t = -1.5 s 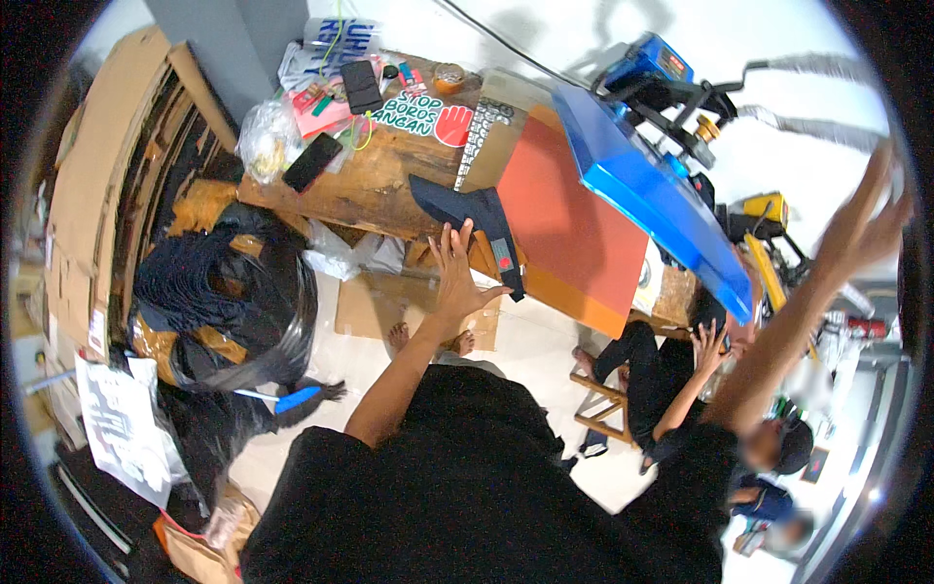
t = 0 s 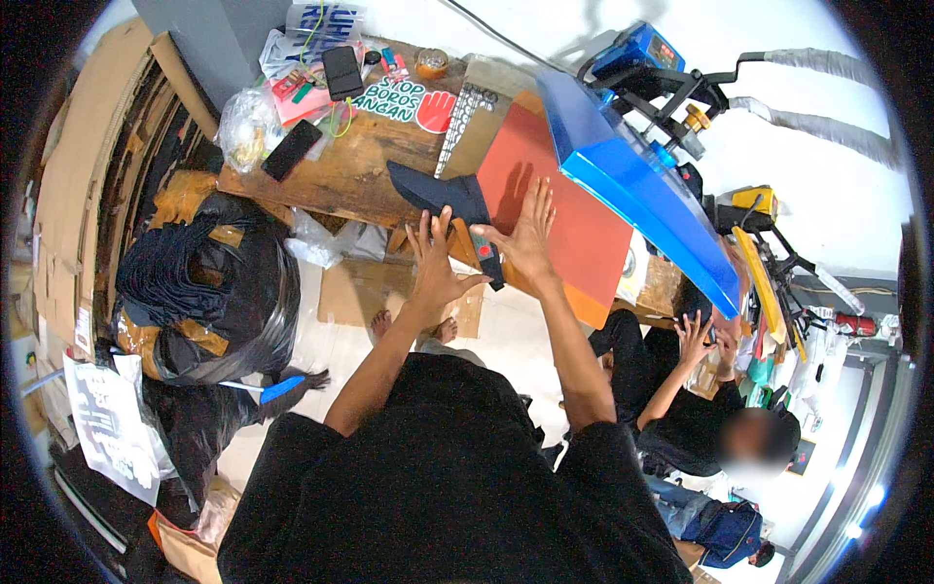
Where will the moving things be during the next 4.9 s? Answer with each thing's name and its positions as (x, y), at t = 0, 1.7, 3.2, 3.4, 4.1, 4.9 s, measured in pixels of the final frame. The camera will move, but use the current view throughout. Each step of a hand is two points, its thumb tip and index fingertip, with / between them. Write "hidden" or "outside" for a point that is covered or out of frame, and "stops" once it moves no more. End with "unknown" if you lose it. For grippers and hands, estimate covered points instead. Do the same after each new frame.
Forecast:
blue heat press lid with lever handle: (639, 182) (601, 210) (565, 215) (583, 211) (638, 195) (637, 179)
dark navy visor cap: (455, 201) (458, 201) (439, 185) (439, 185) (408, 199) (648, 405)
left hand: (492, 279)/(440, 212) (490, 282)/(435, 215) (675, 228)/(641, 211) (684, 172)/(669, 158) (369, 219)/(370, 214) (622, 417)/(641, 388)
right hand: (476, 230)/(542, 181) (807, 313)/(847, 287) (534, 336)/(545, 317) (563, 343)/(587, 321) unknown

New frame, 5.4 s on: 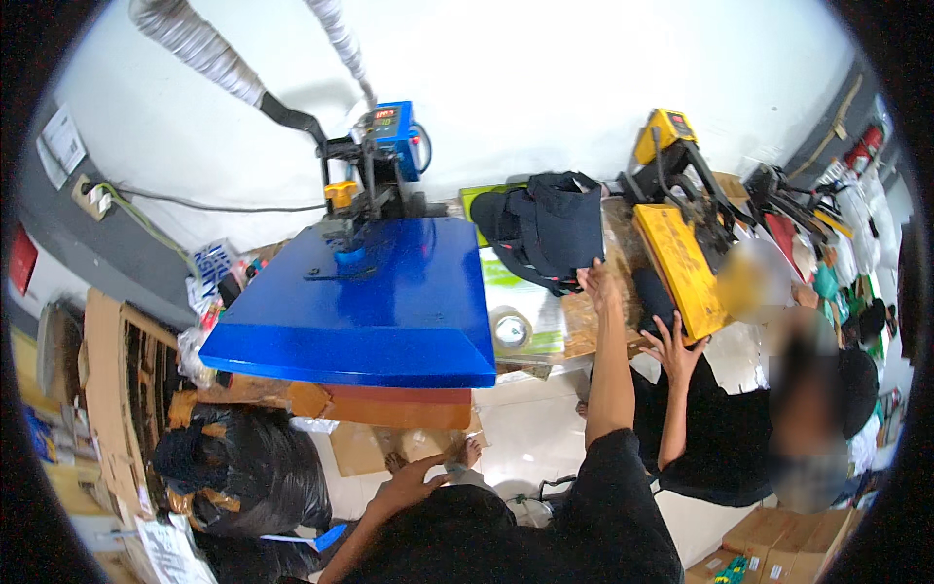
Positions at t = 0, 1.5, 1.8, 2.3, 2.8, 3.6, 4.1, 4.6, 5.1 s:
dark navy visor cap: (563, 226) hidden hidden hidden (500, 226) stops
dark navy visor cap: hidden (173, 478) (132, 496) (219, 480) (313, 474) (298, 454) (246, 397) (298, 391) (299, 381)
left hand: (452, 477)/(445, 459) (164, 487)/(168, 488) (135, 510)/(142, 512) (217, 488)/(224, 491) (282, 504)/(310, 493) (268, 468)/(286, 453) (257, 413)/(269, 397) (299, 392)/(319, 398) (305, 374)/(314, 369)
right hand: (600, 261)/(593, 260) (386, 481)/(391, 480) (284, 495)/(283, 487) (237, 531)/(234, 518) (294, 516)/(302, 508) (284, 478)/(294, 474) (284, 438)/(292, 426) (336, 430)/(345, 437) (337, 422)/(345, 414)

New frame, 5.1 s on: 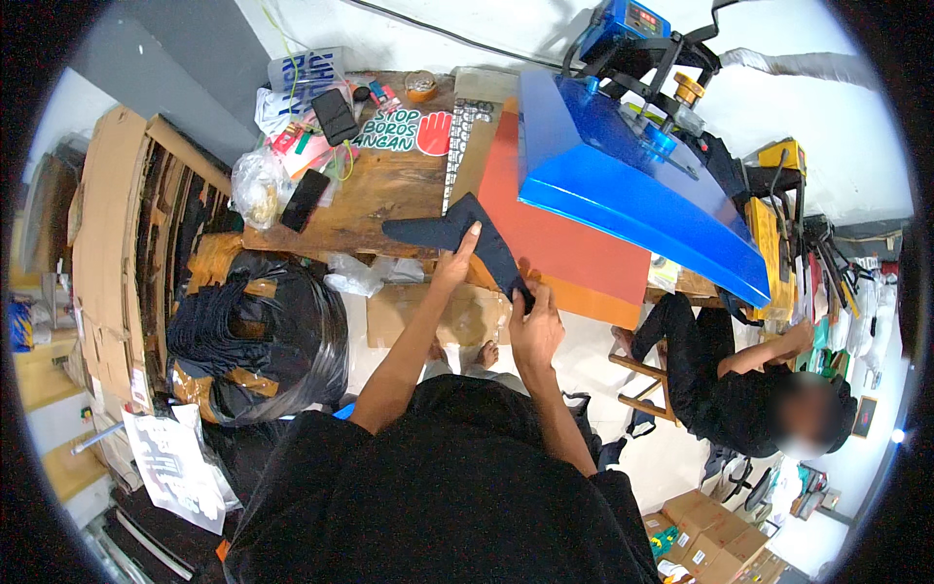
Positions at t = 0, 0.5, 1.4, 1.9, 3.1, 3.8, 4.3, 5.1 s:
dark navy visor cap: (464, 234) (456, 222) (458, 225) (457, 225) (458, 216) (455, 219) (451, 225) (446, 233)
left hand: (477, 228)/(473, 223) (469, 223)/(472, 229) (479, 265)/(475, 240) (498, 283)/(459, 229) (503, 288)/(465, 231) (482, 290)/(445, 231) unknown
right hand: (516, 295)/(528, 288) (488, 319)/(494, 264) (488, 291)/(494, 290) (513, 322)/(506, 304) (500, 310)/(478, 250) (480, 317)/(471, 254) (642, 250)/(645, 246) (656, 244)/(653, 242)

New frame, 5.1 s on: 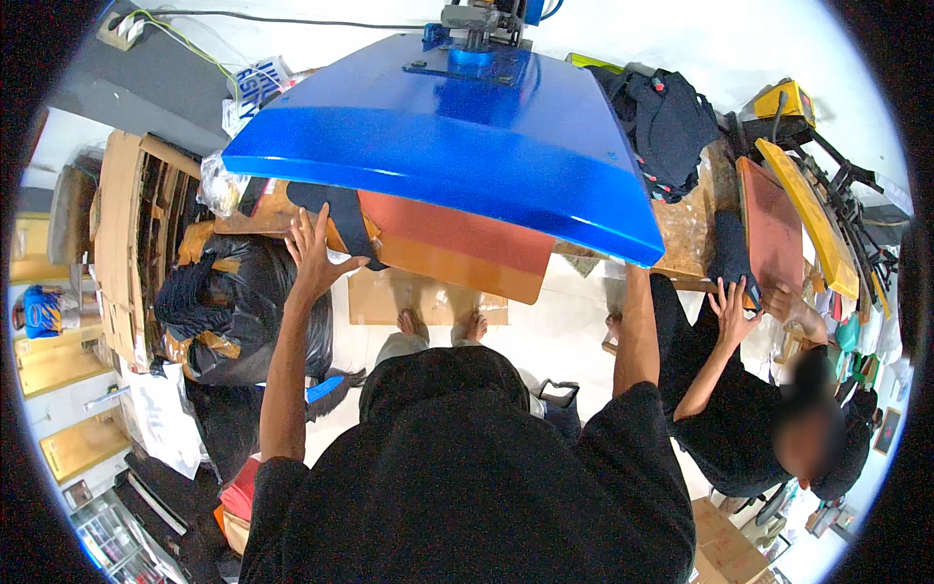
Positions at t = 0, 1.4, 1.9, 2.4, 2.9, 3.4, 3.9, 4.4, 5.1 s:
left hand: (365, 262)/(325, 206) (385, 263)/(334, 206) stops
right hand: (608, 207)/(606, 205) (373, 236)/(379, 219) (375, 263)/(362, 237) (370, 258)/(359, 236) (371, 259)/(359, 237) (366, 239)/(362, 234) (369, 242)/(363, 231) (368, 241)/(361, 229) (404, 231)/(396, 221)

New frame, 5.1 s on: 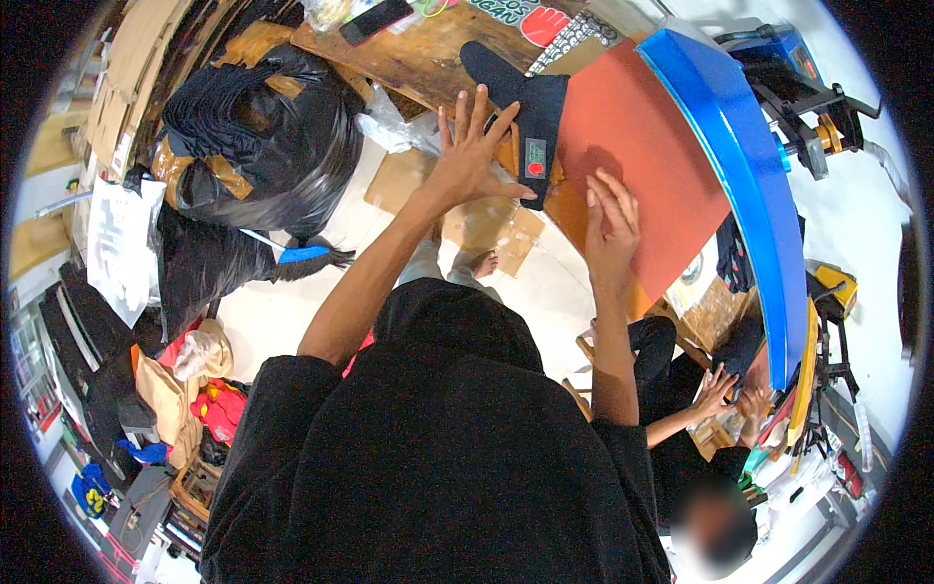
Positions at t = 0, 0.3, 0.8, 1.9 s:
right hand: (592, 197)/(589, 181) (557, 208)/(556, 188) (538, 197)/(536, 166) (538, 193)/(533, 168)

